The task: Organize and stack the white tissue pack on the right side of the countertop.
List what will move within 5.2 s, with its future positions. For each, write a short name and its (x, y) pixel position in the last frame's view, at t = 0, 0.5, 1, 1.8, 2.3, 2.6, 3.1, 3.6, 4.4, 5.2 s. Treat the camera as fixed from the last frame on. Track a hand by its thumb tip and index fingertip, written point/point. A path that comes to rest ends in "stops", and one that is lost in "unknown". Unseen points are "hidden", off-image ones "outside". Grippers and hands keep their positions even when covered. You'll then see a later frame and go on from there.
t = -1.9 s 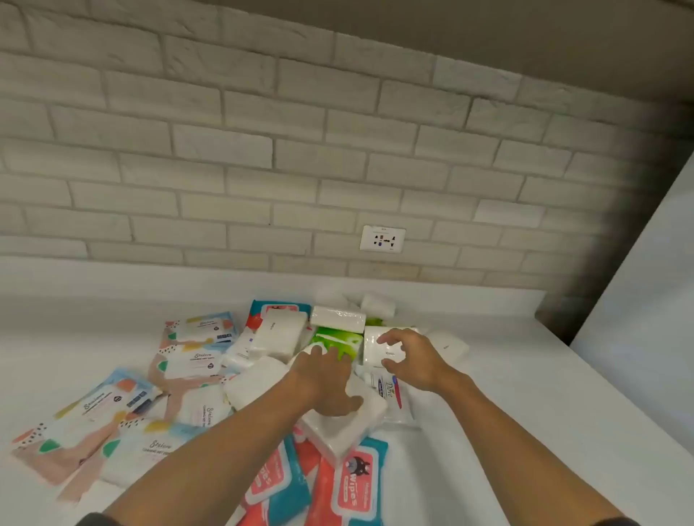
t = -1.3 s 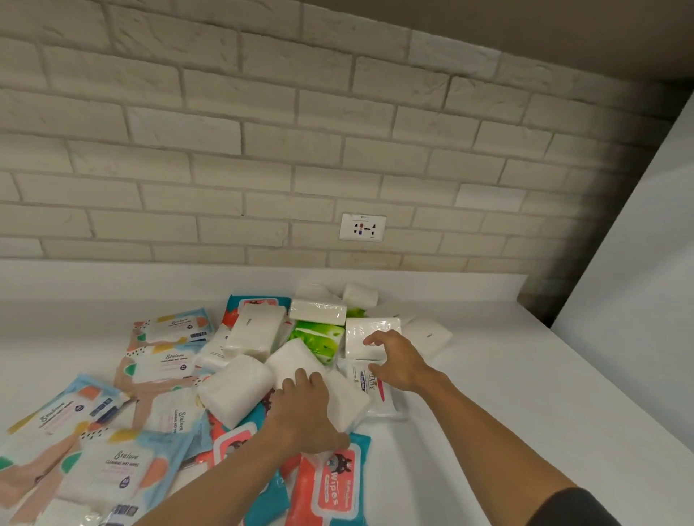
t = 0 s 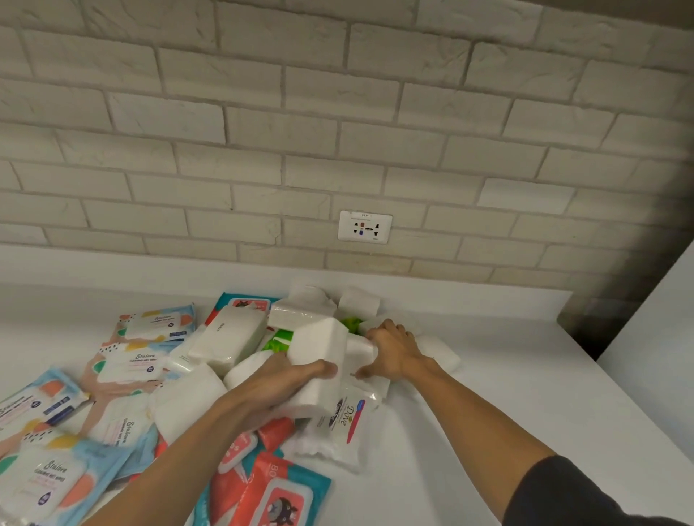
white tissue pack: (316, 364) (326, 336) (389, 319) (510, 315) (522, 324) (519, 326) (526, 327) stops
white tissue pack: (361, 356) (373, 349) (445, 335) (559, 328) (560, 331) (556, 332) (551, 330) (552, 329) (568, 333) (568, 333)
left hand: (340, 373)/(321, 360) (340, 329)/(330, 329) (387, 312)/(384, 316) (513, 302)/(483, 303) (525, 316)/(495, 320) (520, 318)/(489, 322) (527, 320)/(495, 326) (528, 320)/(498, 328) (512, 310)/(503, 306) (419, 345)/(411, 327)
right hand: (356, 375)/(362, 341) (369, 353)/(381, 328) (459, 328)/(468, 310) (575, 320)/(579, 319) (576, 321)/(575, 322) (574, 324)/(571, 327) (569, 322)/(566, 324) (570, 320)/(568, 324) (556, 301)/(551, 293) (452, 348)/(449, 334)

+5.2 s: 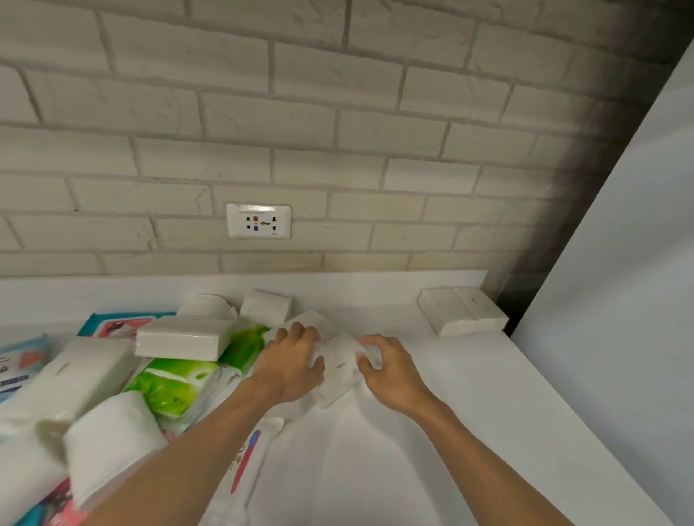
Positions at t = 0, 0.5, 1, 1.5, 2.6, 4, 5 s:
white tissue pack: (311, 329) (311, 329) (307, 332) (301, 340) (292, 344) (406, 318) (456, 296)
white tissue pack: (339, 367) (333, 367) (334, 365) (334, 369) (322, 384) (456, 355) (492, 297)
left hand: (323, 354)/(317, 333) (300, 345)/(292, 325) (300, 338)/(284, 333) (298, 333)/(278, 329) (298, 349)/(276, 322) (405, 307)/(393, 305) (450, 281)/(440, 301)
right hand: (358, 354)/(357, 337) (340, 365)/(374, 355) (336, 363)/(371, 369) (332, 364)/(368, 377) (317, 380)/(343, 379) (463, 356)/(482, 342) (503, 286)/(508, 283)

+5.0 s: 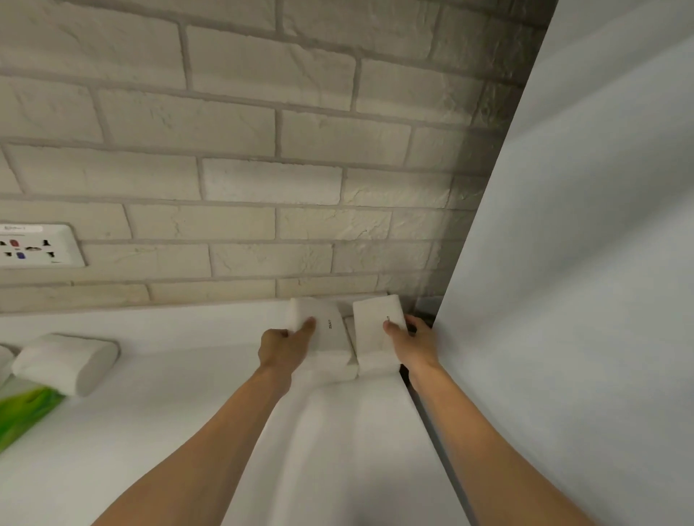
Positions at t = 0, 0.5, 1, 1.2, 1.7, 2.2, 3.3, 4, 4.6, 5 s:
left hand: (313, 316)/(302, 342) (314, 320)/(301, 347) (323, 313)/(313, 334) (326, 312)/(317, 331) (317, 313)/(292, 327) (285, 334)/(262, 322) outside outside outside outside
right hand: (384, 320)/(398, 314) (383, 317)/(390, 315) (384, 319)/(385, 321) (385, 319)/(383, 320) (384, 315)/(396, 302) (332, 330)/(327, 314) outside outside outside outside

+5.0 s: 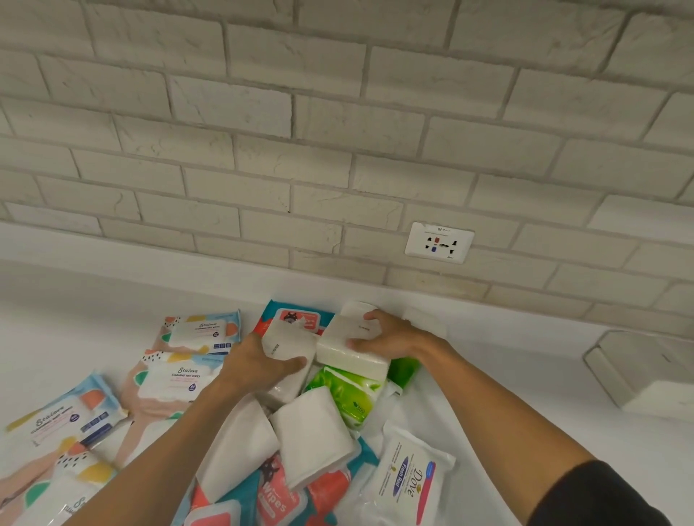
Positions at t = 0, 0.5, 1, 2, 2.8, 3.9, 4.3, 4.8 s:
white tissue pack: (287, 355) (289, 351) (302, 331) (508, 372) (686, 363) (683, 349) (671, 350) (663, 349)
white tissue pack: (354, 346) (359, 349) (376, 347) (567, 394) outside (682, 357) stops
left hand: (306, 357)/(265, 342) (303, 353)/(271, 332) (320, 331)/(284, 300) (501, 340)/(482, 343) (671, 338)/(650, 347) (666, 326)/(643, 350) (671, 325)/(622, 336) (661, 326)/(615, 339)
right hand: (342, 343)/(364, 318) (344, 359)/(363, 318) (363, 353)/(392, 312) (610, 389)/(606, 382) outside outside outside outside

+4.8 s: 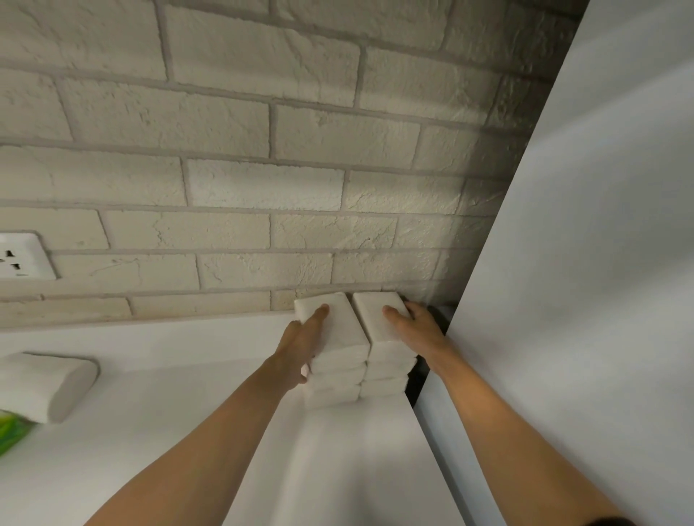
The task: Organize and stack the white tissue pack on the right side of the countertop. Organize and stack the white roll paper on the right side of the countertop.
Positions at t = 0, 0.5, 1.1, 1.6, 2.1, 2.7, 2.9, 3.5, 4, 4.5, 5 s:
left hand: (325, 305)/(308, 325) (301, 310)/(285, 322) (210, 385)/(208, 370) outside/(1, 477) outside outside outside outside outside outside outside
right hand: (384, 307)/(388, 306) (392, 300)/(399, 286) (302, 340)/(289, 332) (117, 439)/(95, 442) outside outside outside outside outside outside outside

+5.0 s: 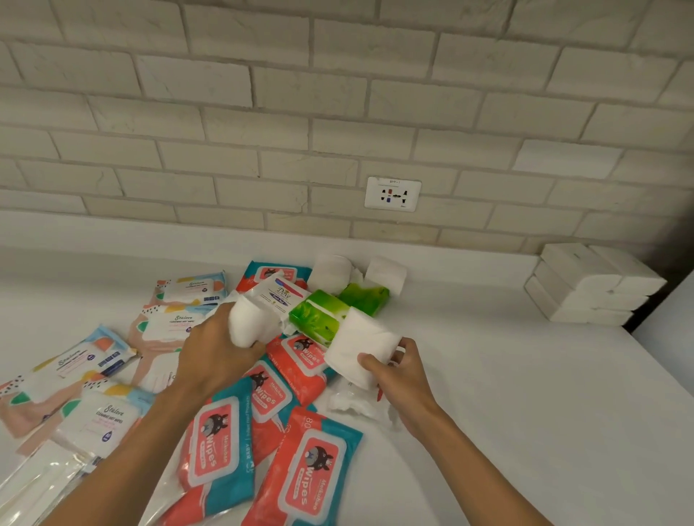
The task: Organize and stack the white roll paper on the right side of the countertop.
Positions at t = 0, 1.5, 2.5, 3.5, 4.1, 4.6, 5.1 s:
white paper roll: (252, 322) (462, 291) (486, 278) (497, 279) stops
white paper roll: (361, 347) (534, 311) (530, 287) stops
left hand: (266, 346)/(239, 306) (460, 313)/(466, 283) (505, 285)/(478, 270) (509, 296)/(490, 280) (492, 295)/(473, 272) (422, 291)/(414, 271) (365, 276)/(346, 261)
right hand: (359, 353)/(386, 336) (526, 320)/(545, 305) (521, 299)/(544, 292) (521, 290)/(545, 282) (521, 299)/(534, 291) (446, 293)/(448, 280) (398, 285)/(399, 263)

